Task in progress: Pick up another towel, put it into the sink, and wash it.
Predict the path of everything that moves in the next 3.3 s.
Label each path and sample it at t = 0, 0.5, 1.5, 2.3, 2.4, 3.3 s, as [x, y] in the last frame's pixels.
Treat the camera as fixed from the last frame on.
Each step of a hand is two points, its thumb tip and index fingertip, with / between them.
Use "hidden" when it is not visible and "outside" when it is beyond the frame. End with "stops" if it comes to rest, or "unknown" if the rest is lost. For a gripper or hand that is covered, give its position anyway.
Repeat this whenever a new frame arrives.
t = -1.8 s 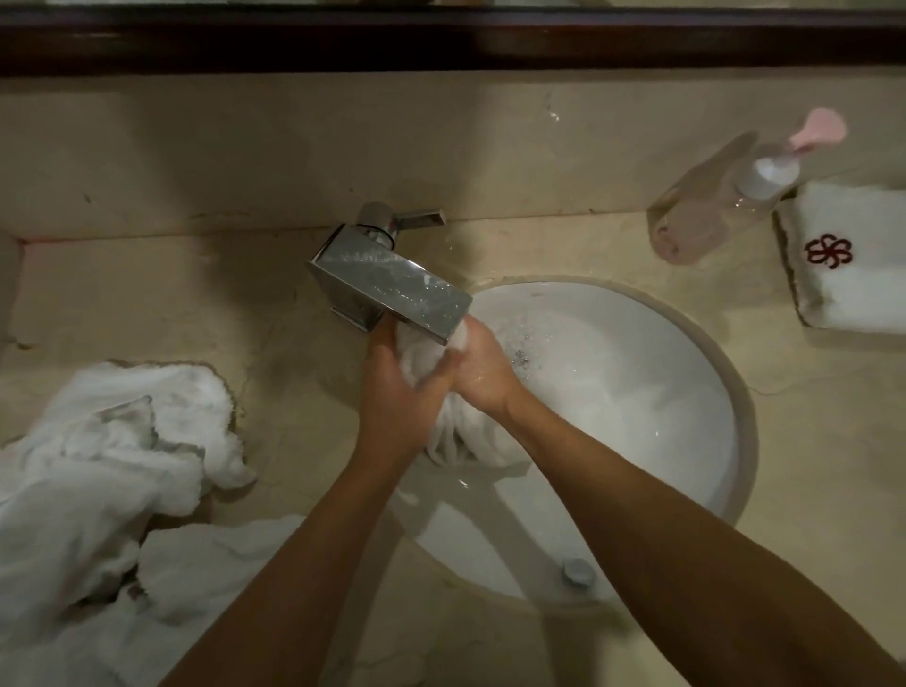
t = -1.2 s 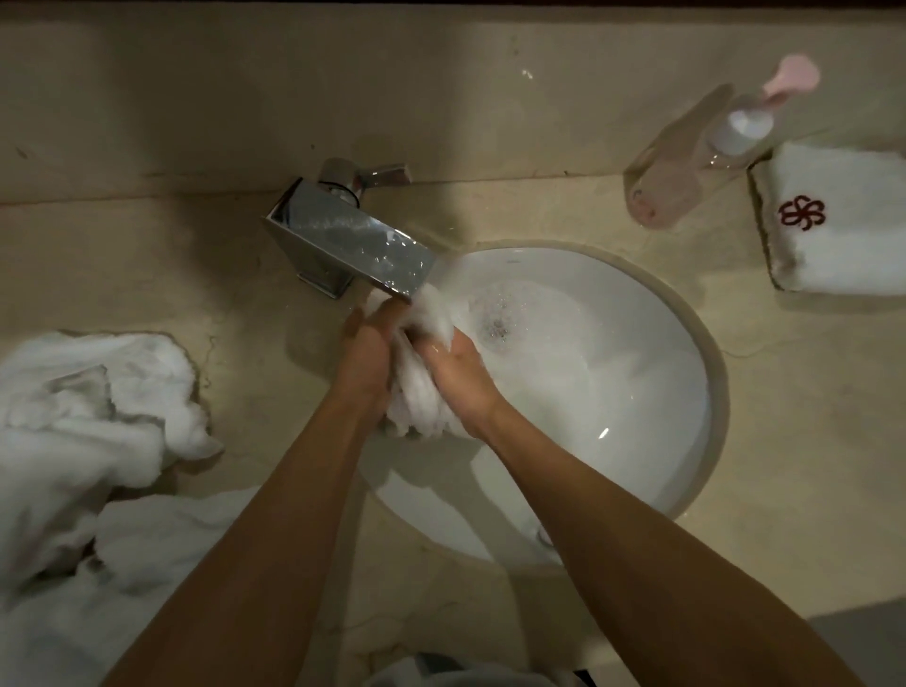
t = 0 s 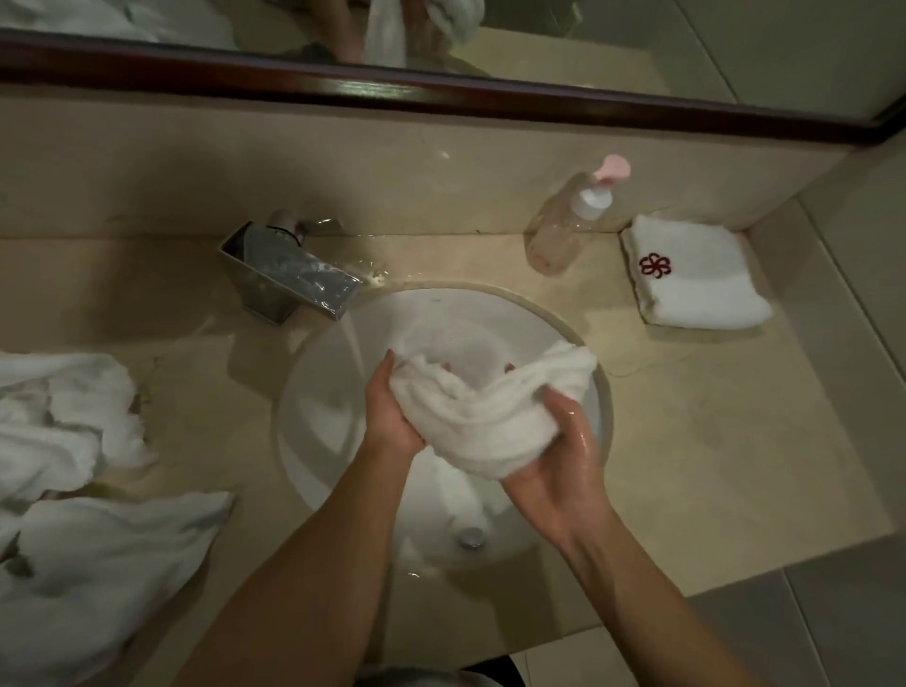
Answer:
white towel with blue flower emblem: [488, 418] [426, 392] [374, 391] [388, 376] [391, 382] [353, 380]
left hand: [402, 345]/[436, 360] [410, 329]/[413, 322] [329, 320]/[369, 333] [351, 334]/[383, 341] [366, 335]/[394, 345] [323, 348]/[361, 347]
right hand: [522, 390]/[485, 375] [423, 417]/[449, 318] [346, 351]/[358, 323] [405, 334]/[407, 340] [401, 345]/[411, 345] [318, 343]/[339, 316]

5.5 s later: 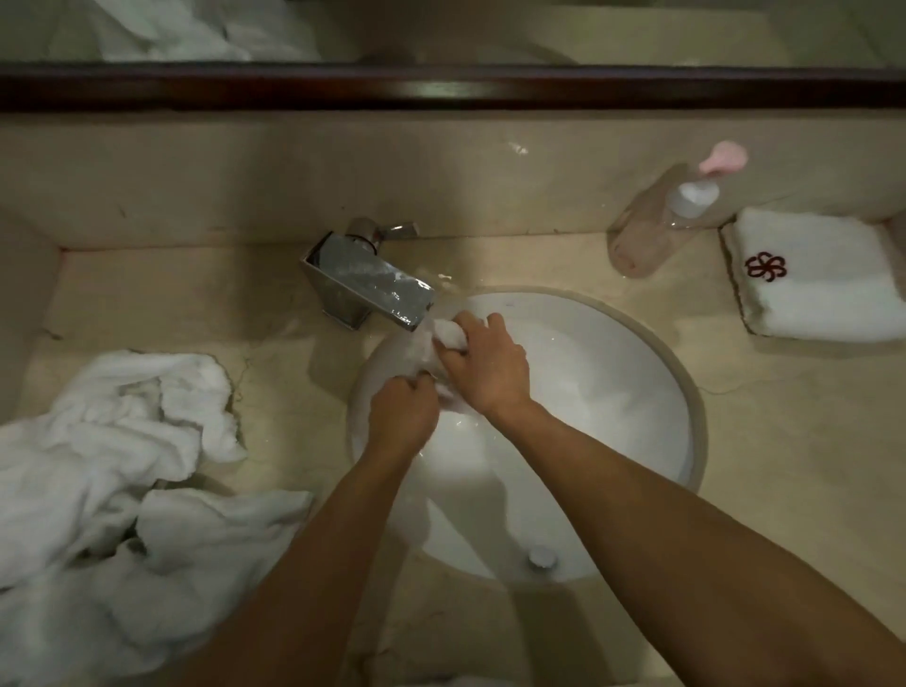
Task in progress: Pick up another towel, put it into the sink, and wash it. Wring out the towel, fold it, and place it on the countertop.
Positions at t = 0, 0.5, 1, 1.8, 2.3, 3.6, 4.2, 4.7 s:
white towel with blue flower emblem: [439, 357] [508, 384] [556, 386] [542, 419] [539, 427] [515, 382] [549, 420] [580, 406]
left hand: [427, 368]/[427, 396] [454, 250]/[426, 233] [521, 312]/[514, 265] [511, 374]/[514, 396] [525, 381]/[496, 372] [492, 357]/[495, 358] [563, 459]/[598, 333] [578, 365]/[580, 366]
right hand: [441, 338]/[453, 331] [516, 340]/[540, 339] [590, 341]/[581, 349] [589, 374]/[583, 410] [563, 374]/[551, 398] [551, 333]/[556, 356] [551, 400]/[527, 402] [592, 385]/[587, 387]

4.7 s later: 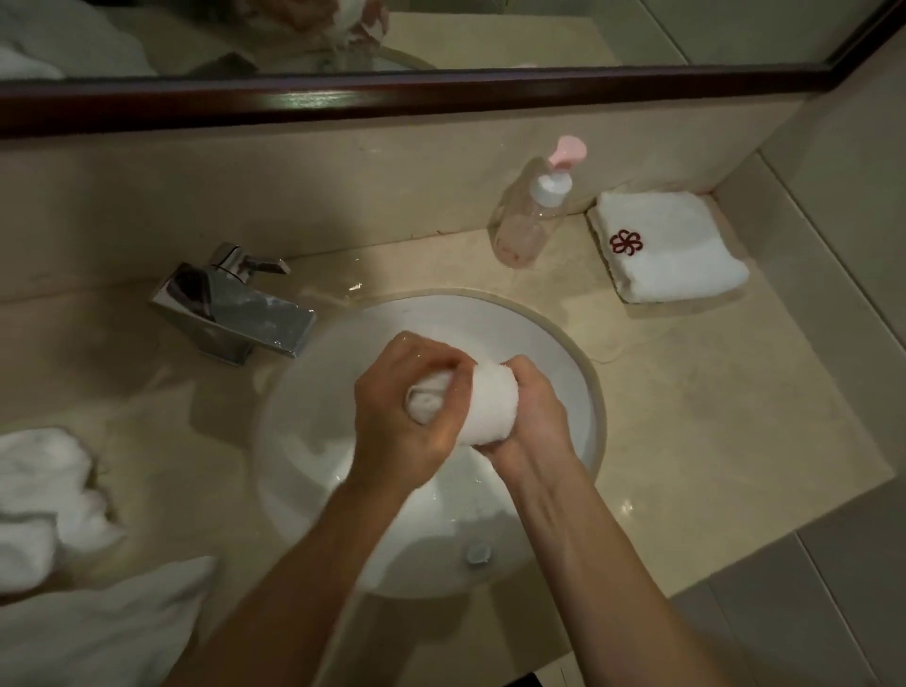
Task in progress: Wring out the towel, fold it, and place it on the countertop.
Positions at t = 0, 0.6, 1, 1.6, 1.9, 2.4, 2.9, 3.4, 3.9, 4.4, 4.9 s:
white towel with blue flower emblem: [476, 402] [454, 397] [464, 407] [460, 414] [472, 402] [466, 443] [649, 431] outside outside outside outside
left hand: [461, 364]/[465, 364] [419, 370]/[434, 360] [427, 369]/[444, 367] [434, 379]/[465, 378] [452, 370]/[483, 367] [450, 409]/[478, 417] [603, 439]/[581, 339] outside outside/[862, 300] [843, 380]/[825, 383] outside
right hand: [487, 378]/[483, 381] [498, 345]/[514, 370] [500, 343]/[478, 356] [472, 327]/[482, 351] [468, 317]/[475, 334] [464, 398]/[475, 341] [758, 352]/[648, 365] outside outside outside outside

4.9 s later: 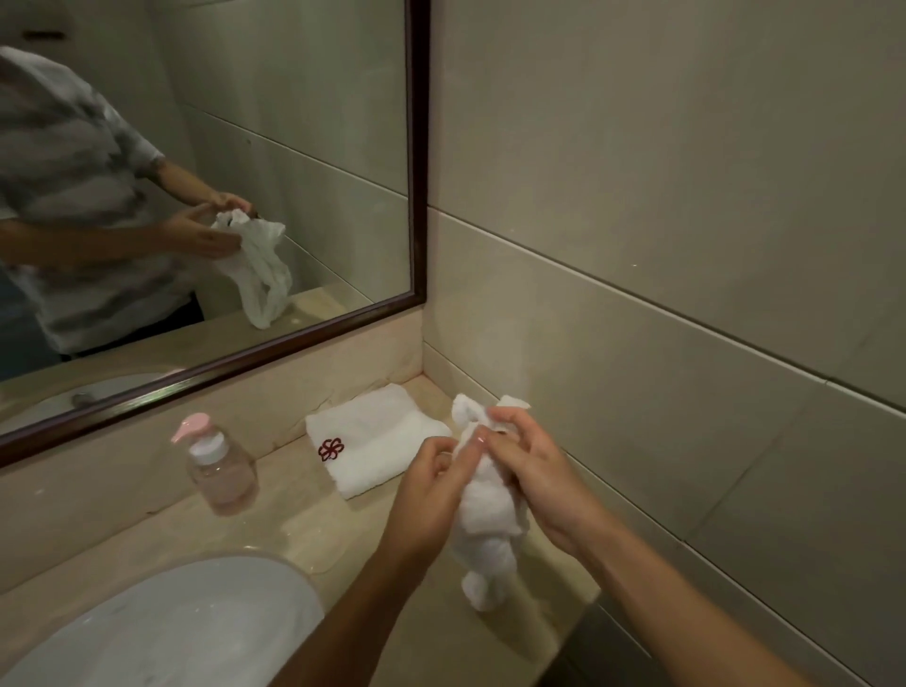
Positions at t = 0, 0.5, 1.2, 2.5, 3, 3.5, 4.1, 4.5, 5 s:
white towel with blue flower emblem: [488, 503] [454, 544] [453, 600] [407, 464] [396, 509] [404, 490] [418, 480] [430, 475] [421, 425]
left hand: [490, 433]/[485, 447] [436, 465]/[457, 485] [455, 586]/[410, 546] [375, 376]/[398, 353] [403, 418]/[399, 399] [396, 392]/[390, 372] [322, 345]/[335, 349] [351, 384]/[359, 389] [378, 393]/[364, 380]
right hand: [480, 435]/[477, 412] [456, 488]/[453, 488] [447, 521]/[465, 503] [464, 393]/[464, 390] [422, 467]/[391, 463] [421, 438]/[440, 440] [525, 431]/[569, 422] [474, 376]/[472, 378] [486, 336]/[477, 334]

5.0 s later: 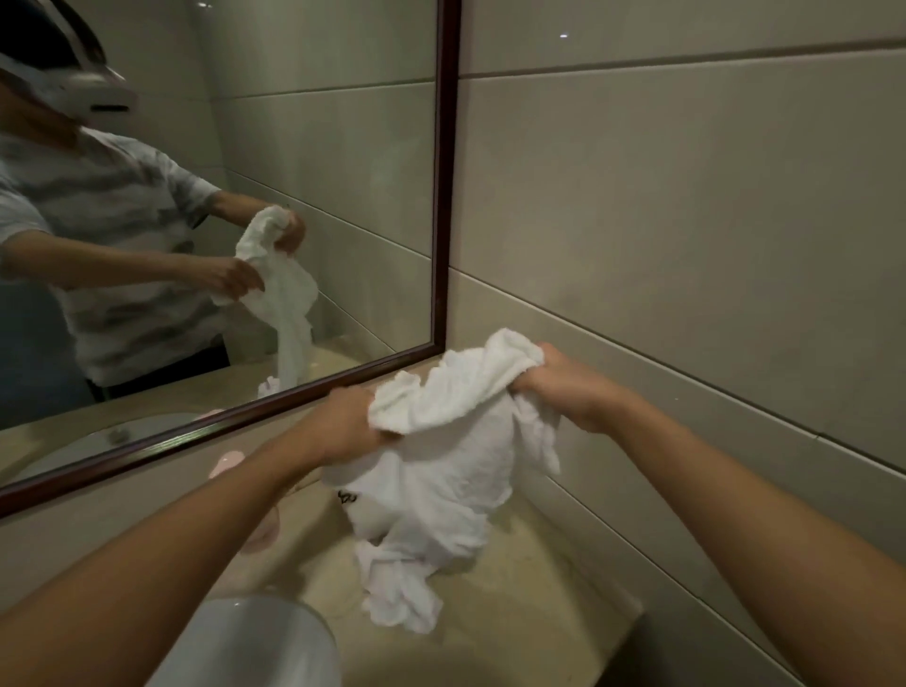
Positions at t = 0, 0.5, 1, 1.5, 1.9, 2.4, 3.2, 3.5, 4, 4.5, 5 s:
white towel with blue flower emblem: [442, 467] [454, 479] [421, 410] [443, 585] [452, 653] [449, 644] [444, 644] [443, 645] [440, 644] [445, 649] [440, 636]
left hand: [403, 436]/[390, 424] [379, 414]/[372, 391] [338, 302]/[339, 283] [372, 612]/[357, 583] [384, 636]/[399, 608] [404, 577]/[374, 569] [339, 553]/[347, 564] [370, 550]/[369, 559] [379, 552]/[376, 555] [360, 557]/[358, 554] [352, 569]/[343, 564]
right hand: [502, 387]/[494, 385] [526, 415]/[523, 383] [510, 302]/[526, 295] [499, 551]/[494, 545] [488, 586]/[487, 588] [490, 543]/[481, 552] [490, 551]/[489, 552] [498, 546]/[492, 551] [466, 525]/[468, 514] [529, 566]/[541, 566] [473, 521]/[470, 523]

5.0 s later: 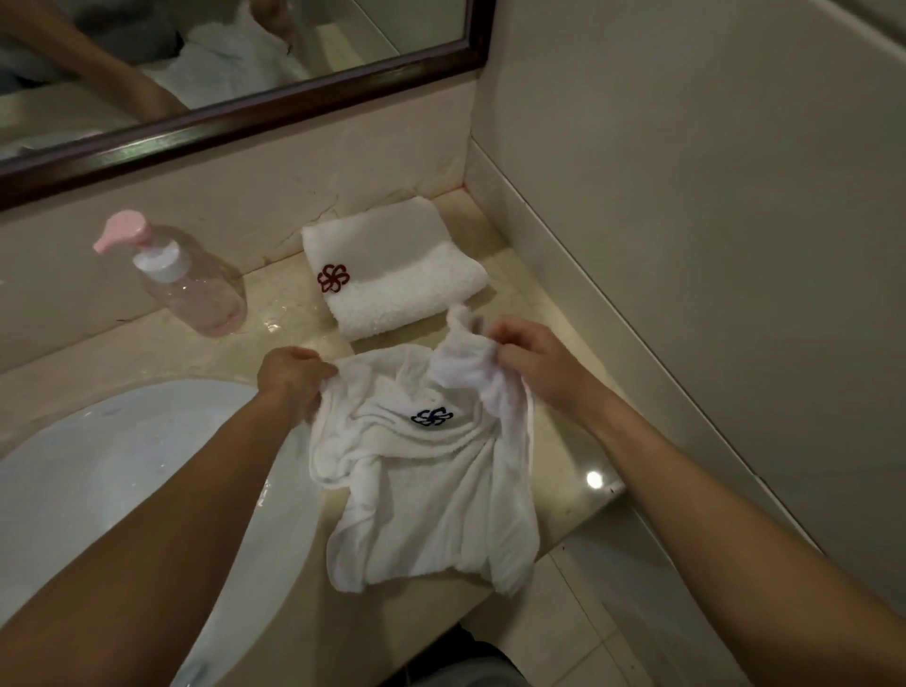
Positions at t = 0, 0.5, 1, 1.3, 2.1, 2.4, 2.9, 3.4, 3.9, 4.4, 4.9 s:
white towel with blue flower emblem: [432, 465] [436, 466] [435, 464] [437, 465] [435, 465] [430, 464] [408, 360] [388, 377] [395, 349] [396, 355] [396, 336]
left hand: [336, 371]/[325, 365] [322, 366]/[321, 363] [320, 354]/[322, 357] [320, 356]/[323, 359] [315, 327]/[325, 327] [291, 314]/[301, 313] [118, 197]/[136, 173] outside outside outside outside/[8, 92]
right hand: [490, 354]/[486, 357] [533, 356]/[529, 354] [525, 360]/[522, 345] [522, 362]/[523, 361] [547, 377]/[545, 377] [562, 394]/[582, 402] [692, 281]/[728, 319] [850, 215]/[815, 239] [879, 177]/[871, 242] [797, 241]/[772, 258] [771, 232]/[738, 207]

